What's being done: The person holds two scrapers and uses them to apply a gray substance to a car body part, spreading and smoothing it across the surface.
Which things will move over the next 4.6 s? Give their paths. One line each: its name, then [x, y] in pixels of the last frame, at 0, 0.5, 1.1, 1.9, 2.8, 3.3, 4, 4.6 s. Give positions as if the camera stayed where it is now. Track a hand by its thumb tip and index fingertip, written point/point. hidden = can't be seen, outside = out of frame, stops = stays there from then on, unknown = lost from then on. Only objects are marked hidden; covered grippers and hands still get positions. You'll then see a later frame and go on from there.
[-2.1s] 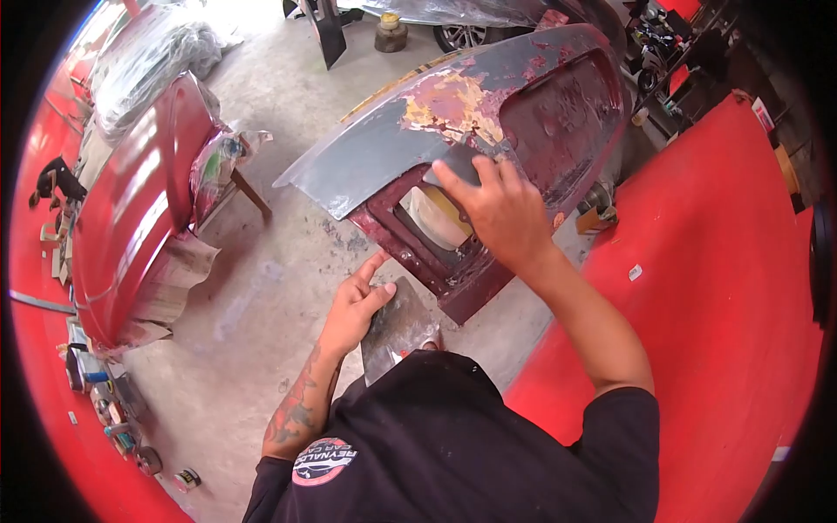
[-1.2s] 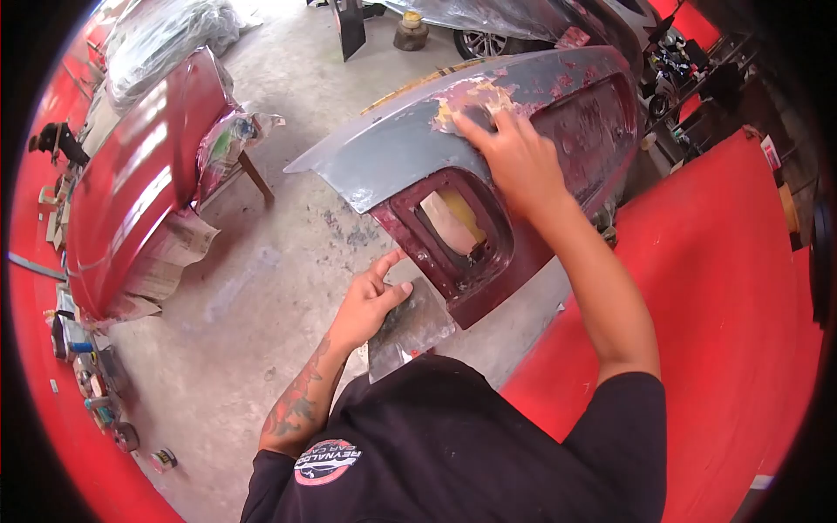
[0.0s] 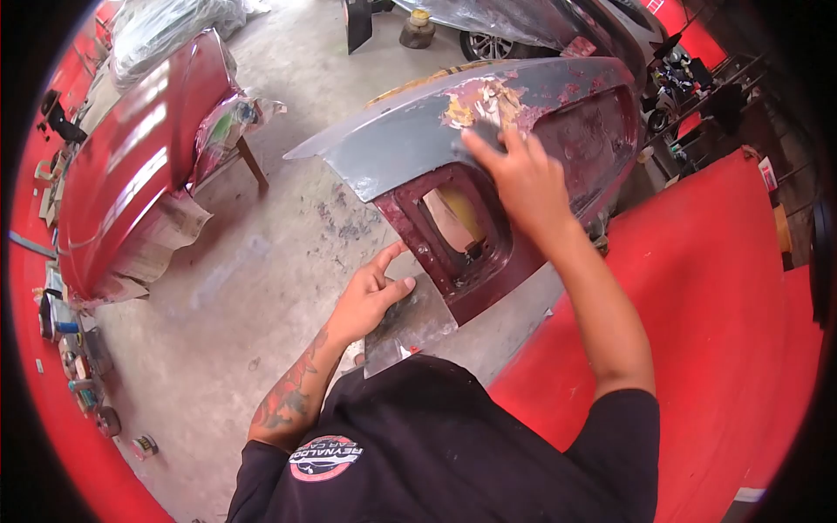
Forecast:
dark gray metal scraper: [487, 141] [480, 113] [477, 148] [470, 110] [450, 136] [471, 98] [450, 119] [458, 100]
left hand: [409, 279]/[386, 302] [410, 283]/[380, 304] [409, 285]/[377, 307] [407, 284]/[398, 250] stops
right hand: [499, 163]/[470, 139] [494, 125]/[463, 101] [498, 170]/[460, 145] [494, 122]/[455, 93] [476, 151]/[441, 126] [494, 107]/[458, 81] [473, 138]/[436, 113] [480, 109]/[444, 87]

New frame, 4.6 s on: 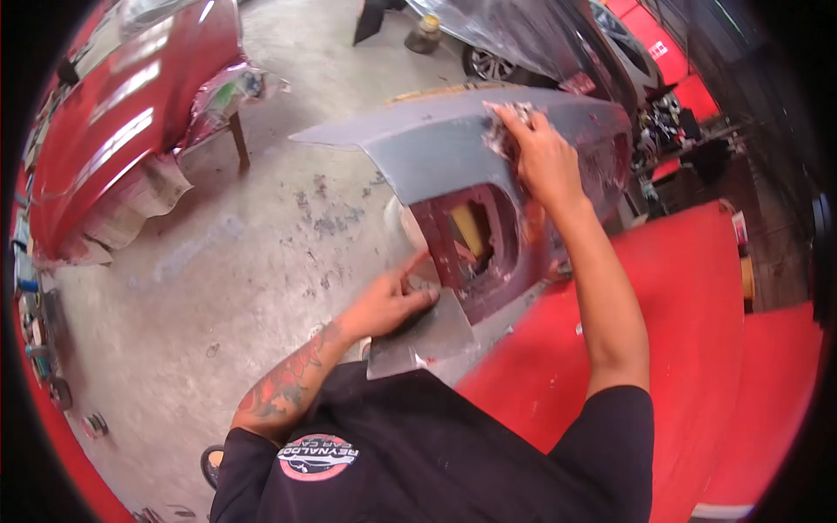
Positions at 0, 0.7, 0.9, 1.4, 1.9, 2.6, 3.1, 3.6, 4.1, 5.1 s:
dark gray metal scraper: [509, 128] [519, 134] [488, 145] [480, 151] [506, 137] [433, 146] [508, 133] [512, 151] [504, 154] [520, 130]
right hand: [526, 141]/[500, 112] [527, 150]/[505, 119] [510, 166]/[482, 137] [501, 172]/[471, 145] [517, 153]/[490, 128] [455, 160]/[424, 135] [514, 144]/[496, 121] [525, 171]/[499, 136] [522, 176]/[495, 146] [530, 153]/[509, 118]

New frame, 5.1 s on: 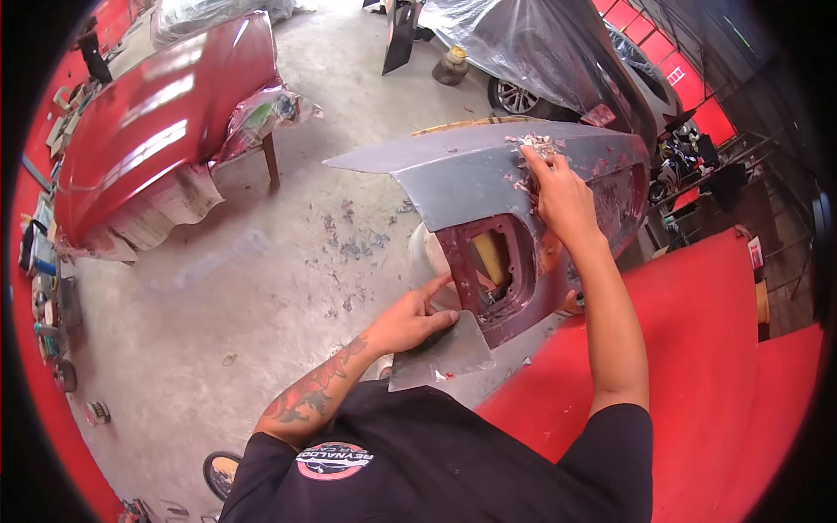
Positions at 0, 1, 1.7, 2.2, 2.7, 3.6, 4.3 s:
dark gray metal scraper: [538, 162] [507, 191] [530, 164] [526, 168] [500, 169] [557, 176] [521, 211]
left hand: [457, 316]/[453, 273] [456, 315]/[451, 276] [454, 316]/[451, 277] [454, 315]/[452, 278] [452, 313]/[450, 276] [457, 313]/[456, 274] [451, 309]/[447, 291]
right hand: [547, 184]/[527, 150] [520, 218]/[497, 186] [537, 187]/[516, 159] [540, 186]/[518, 160] [515, 183]/[490, 160] [569, 207]/[553, 165] [528, 233]/[509, 203]

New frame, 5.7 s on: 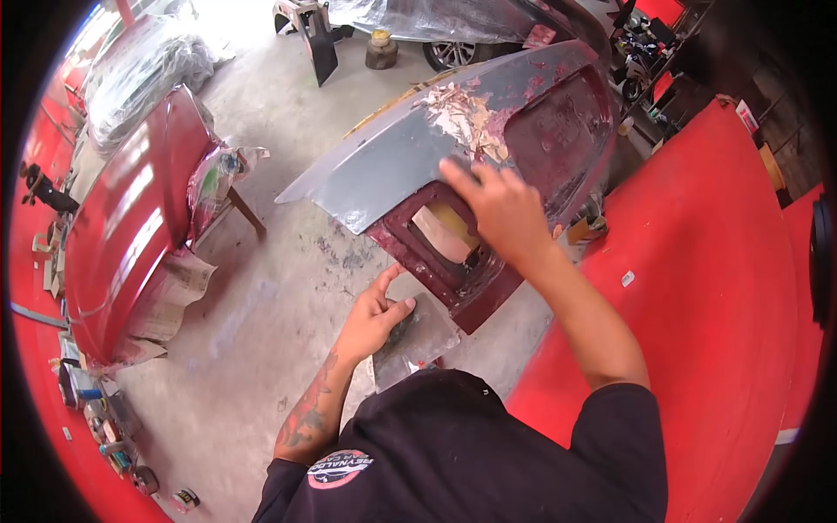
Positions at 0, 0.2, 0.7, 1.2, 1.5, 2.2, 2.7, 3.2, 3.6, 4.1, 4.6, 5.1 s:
dark gray metal scraper: [462, 177] [462, 176] [462, 186] [462, 159] [460, 154] [432, 164] [418, 143] [424, 129] [390, 180] [536, 211] [507, 205] [491, 185]
left hand: [413, 299]/[406, 264] [415, 302]/[407, 267] [414, 299]/[403, 268] [418, 296]/[409, 261] [412, 305]/[402, 323] [411, 300]/[401, 267] [412, 299]/[401, 263] [413, 304]/[403, 269] [412, 302]/[399, 265] [414, 304]/[401, 267] [413, 303]/[406, 293] [411, 303]/[385, 323]
right hand: [478, 186]/[451, 159] [480, 196]/[450, 165] [479, 194]/[451, 165] [478, 180]/[448, 154] [475, 169]/[444, 146] [453, 181]/[419, 160] [436, 152]/[404, 134] [441, 147]/[413, 124] [424, 181]/[384, 162] [544, 204]/[556, 185] [514, 201]/[530, 187] [497, 177]/[511, 159]

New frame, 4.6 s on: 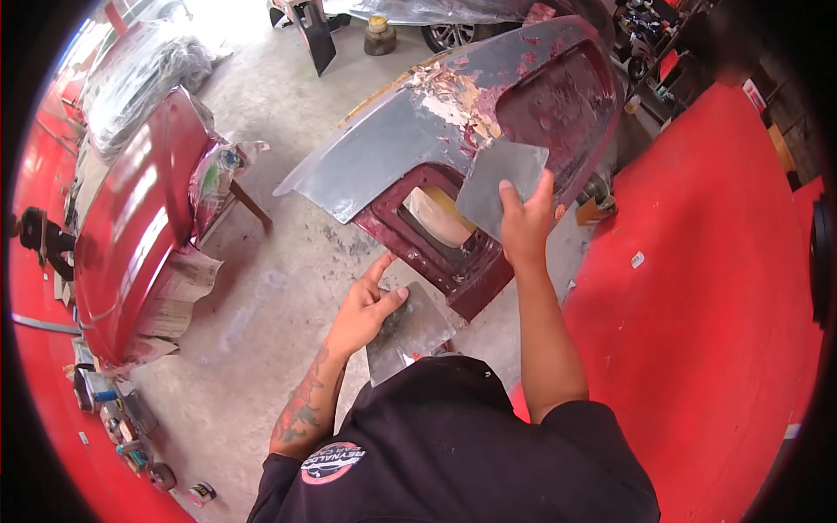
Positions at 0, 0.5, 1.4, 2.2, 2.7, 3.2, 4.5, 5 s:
dark gray metal scraper: [501, 187] [483, 167] [479, 157] [336, 216] [289, 304] [295, 336] [337, 289] [341, 332]
metal scraper with red spot: [407, 332] [406, 331] [408, 329] [359, 339] [263, 350] [247, 336] [264, 363] [292, 334]
left hand: [404, 292]/[400, 281] [403, 292]/[378, 313] [403, 289]/[404, 290] [339, 313]/[342, 294] [241, 353]/[242, 343] [226, 342]/[223, 334] [241, 357]/[253, 352] [276, 315]/[296, 317]
right hand: [507, 183]/[525, 167] [488, 158]/[503, 139] [491, 150]/[506, 126] [337, 216]/[334, 184] [288, 300]/[287, 276] [300, 346]/[293, 328] [336, 284]/[335, 275] [311, 317]/[310, 326]

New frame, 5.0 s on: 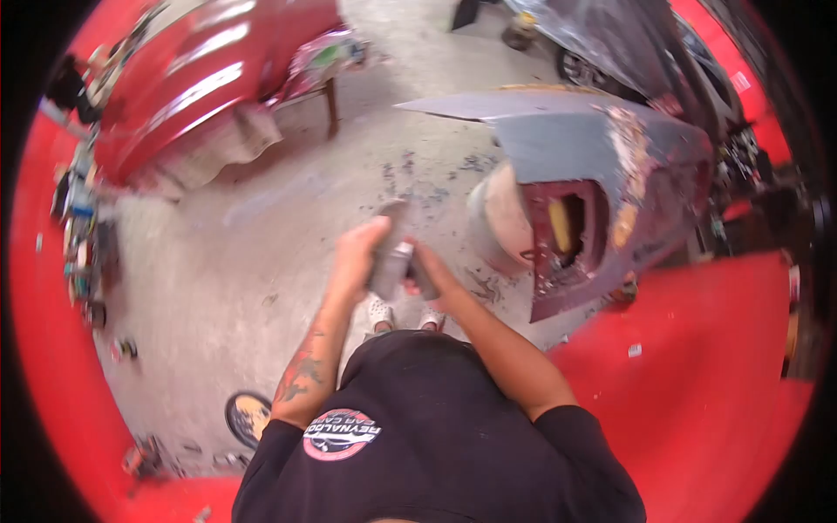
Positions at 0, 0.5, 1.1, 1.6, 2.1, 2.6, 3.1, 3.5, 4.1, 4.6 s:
dark gray metal scraper: [422, 275] [512, 293] [599, 310] [615, 280] [621, 259] [624, 254] [610, 288] [608, 266] [615, 254] [603, 286]
metal scraper with red spot: [388, 251] [362, 283] [450, 273] [526, 280] stops
left hand: [385, 223]/[401, 237] [356, 251]/[349, 269] [463, 224]/[467, 232] [542, 234]/[528, 251] stops
right hand: [403, 244]/[388, 252] [414, 267]/[411, 257] [611, 311]/[611, 303] [630, 276]/[630, 268] [634, 260]/[637, 251] [638, 252]/[638, 243] [624, 282]/[624, 270] [623, 265]/[625, 255] [630, 254]/[630, 245] [617, 282]/[622, 274]

